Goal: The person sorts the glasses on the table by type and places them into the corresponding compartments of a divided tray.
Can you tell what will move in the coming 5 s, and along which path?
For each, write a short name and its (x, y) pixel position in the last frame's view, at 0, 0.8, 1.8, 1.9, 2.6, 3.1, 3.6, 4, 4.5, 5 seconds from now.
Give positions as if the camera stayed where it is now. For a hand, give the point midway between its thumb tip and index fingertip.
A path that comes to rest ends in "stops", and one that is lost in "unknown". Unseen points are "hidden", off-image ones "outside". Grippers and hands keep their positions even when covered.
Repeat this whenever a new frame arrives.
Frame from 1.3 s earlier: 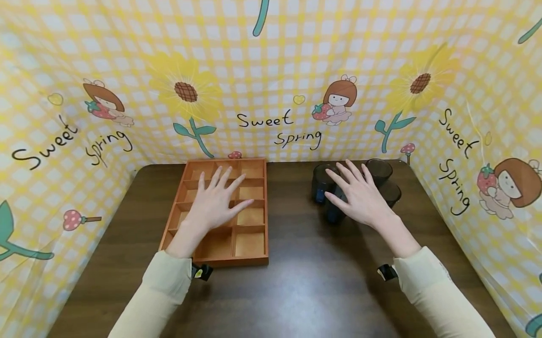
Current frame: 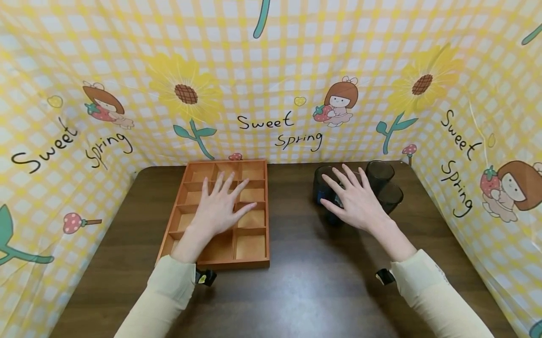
right hand: (312, 188) (318, 178) (341, 177) (345, 178) (365, 191) (377, 196) (378, 199) (374, 200) stops

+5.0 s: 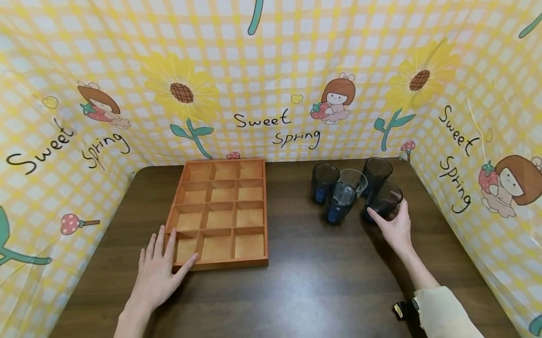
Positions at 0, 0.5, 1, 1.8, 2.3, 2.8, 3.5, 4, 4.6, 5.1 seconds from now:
dark tinted glass: (384, 203) (383, 207) (381, 212) (373, 220) (353, 215) (321, 206) (290, 192) (279, 180) (265, 165) (254, 161)
right hand: (370, 201) (373, 198) (373, 203) (365, 210) (345, 206) (312, 197) (281, 182) (270, 171) (258, 157) (246, 153)

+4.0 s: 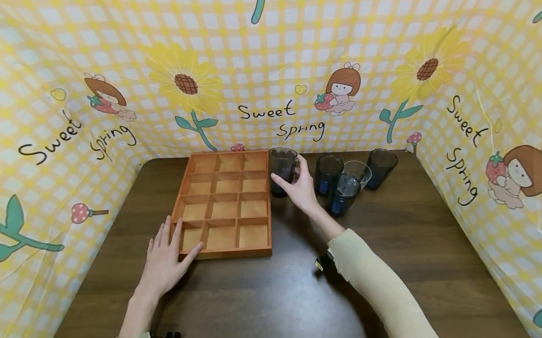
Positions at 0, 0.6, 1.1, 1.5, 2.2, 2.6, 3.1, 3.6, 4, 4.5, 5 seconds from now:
dark tinted glass: (282, 172) (269, 157) (258, 153) (253, 151) (255, 149) (254, 153) stops
right hand: (273, 163) (262, 149) (250, 145) (244, 145) (246, 145) (245, 151) (247, 153) (253, 152) (263, 162) (284, 183) (312, 202)

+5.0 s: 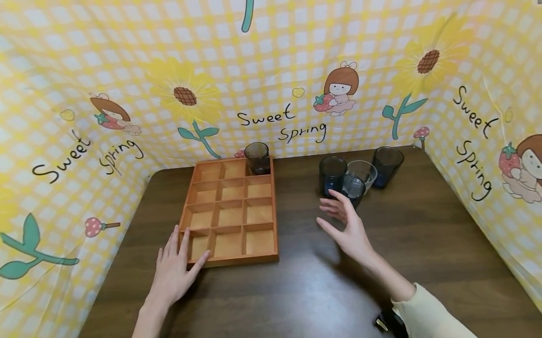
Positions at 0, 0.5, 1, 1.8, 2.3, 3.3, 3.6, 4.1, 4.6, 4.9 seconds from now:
dark tinted glass: (386, 167) (386, 167) (386, 167) (386, 167) (386, 167) (389, 170) (390, 178) (394, 186) (388, 196) (384, 203)
right hand: (314, 205) (346, 216) (378, 204) (380, 180) (377, 172) (373, 171) (374, 178) (378, 186) (376, 195) (372, 201)

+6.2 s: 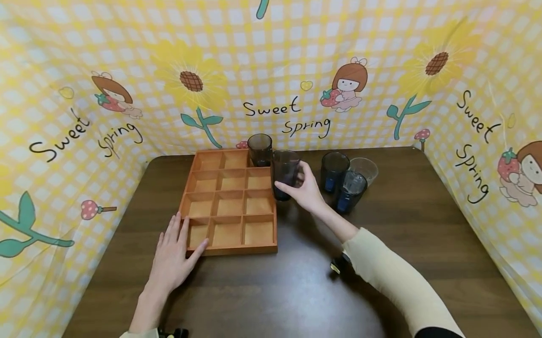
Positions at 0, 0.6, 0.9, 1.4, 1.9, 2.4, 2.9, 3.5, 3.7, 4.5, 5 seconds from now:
dark tinted glass: (285, 175) (268, 160) (265, 160) (260, 168) stops
right hand: (275, 172) (260, 159) (256, 159) (253, 166) (252, 172) (255, 171) (274, 180) (307, 206) (323, 209) (344, 198) (336, 194)

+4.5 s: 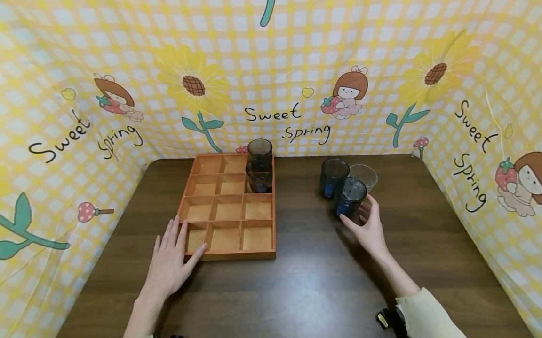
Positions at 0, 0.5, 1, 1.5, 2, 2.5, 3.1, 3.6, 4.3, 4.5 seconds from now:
dark tinted glass: (351, 198) (351, 198) (350, 199) (347, 203) (325, 206) (307, 206) (291, 199) (273, 194) (259, 194) (259, 195)
right hand: (344, 204) (336, 200) (334, 199) (333, 198) (316, 201) (299, 201) (279, 194) (263, 190) (251, 190) (250, 192)

